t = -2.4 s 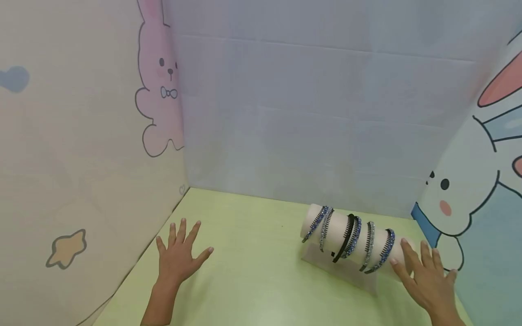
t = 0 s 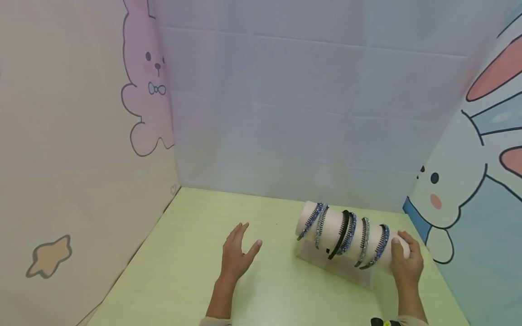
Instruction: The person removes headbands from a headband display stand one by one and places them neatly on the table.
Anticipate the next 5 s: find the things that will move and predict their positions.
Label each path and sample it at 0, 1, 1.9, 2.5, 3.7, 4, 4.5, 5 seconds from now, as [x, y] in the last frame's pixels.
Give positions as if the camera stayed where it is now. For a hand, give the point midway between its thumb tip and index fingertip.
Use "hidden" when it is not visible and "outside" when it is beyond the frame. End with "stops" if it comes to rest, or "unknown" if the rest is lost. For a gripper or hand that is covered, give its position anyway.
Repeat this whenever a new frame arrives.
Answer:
left hand: [253, 233] [273, 229] [291, 220] [302, 215] [317, 206] [318, 207] [320, 214] [317, 217]

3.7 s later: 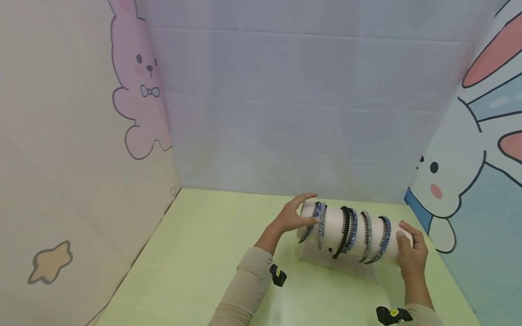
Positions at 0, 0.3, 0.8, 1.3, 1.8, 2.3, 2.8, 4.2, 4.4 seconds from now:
blue rhinestone headband: [312, 223] [312, 223] [312, 223] [313, 220] [313, 220] [312, 220] [311, 220] [302, 219] [301, 222]
left hand: [316, 207] [318, 208] [320, 214] [317, 218] [317, 218] [315, 217] [314, 217] [304, 215] [303, 216]

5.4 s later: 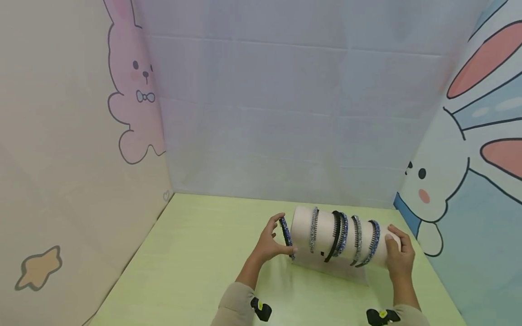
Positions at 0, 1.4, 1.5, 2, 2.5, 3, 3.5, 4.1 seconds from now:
blue rhinestone headband: [287, 235] [254, 251] [253, 252] [245, 261] [226, 257] [212, 254] [196, 248] [179, 248]
left hand: [288, 231] [253, 246] [252, 247] [244, 255] [225, 251] [209, 246] [194, 248] [176, 249]

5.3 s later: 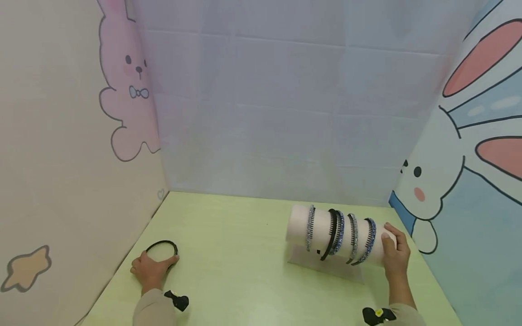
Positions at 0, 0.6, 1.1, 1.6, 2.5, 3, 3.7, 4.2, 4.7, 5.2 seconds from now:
left hand: [158, 257] [159, 256] [160, 251] [173, 239] [200, 232] [209, 231] [224, 229] [237, 228] [254, 224] [274, 226]

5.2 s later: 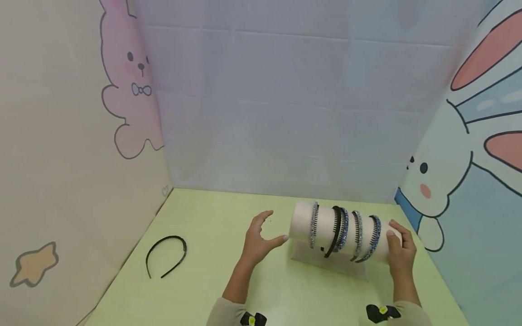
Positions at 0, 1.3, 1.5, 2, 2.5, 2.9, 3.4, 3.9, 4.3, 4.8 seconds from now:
silver rhinestone headband: [314, 225] [314, 225] [314, 225] [314, 225] [314, 225] [313, 223] [313, 223] [308, 222] [306, 222] [304, 221]
left hand: [277, 224] [299, 219] [301, 217] [309, 217] [314, 218] [314, 221] [314, 222] [311, 219] [309, 218] [306, 216]

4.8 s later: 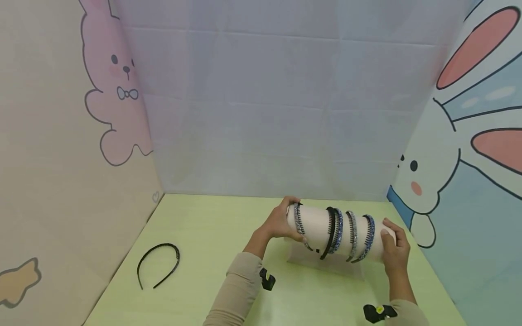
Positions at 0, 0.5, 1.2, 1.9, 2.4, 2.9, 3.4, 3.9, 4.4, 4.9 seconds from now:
silver rhinestone headband: [299, 224] [296, 223] [294, 222] [289, 223] [286, 224] [282, 225] [279, 229] [280, 240] [278, 244] [269, 245]
left hand: [301, 219] [298, 217] [295, 215] [289, 215] [286, 216] [282, 220] [277, 223] [276, 231] [277, 237] [266, 240]

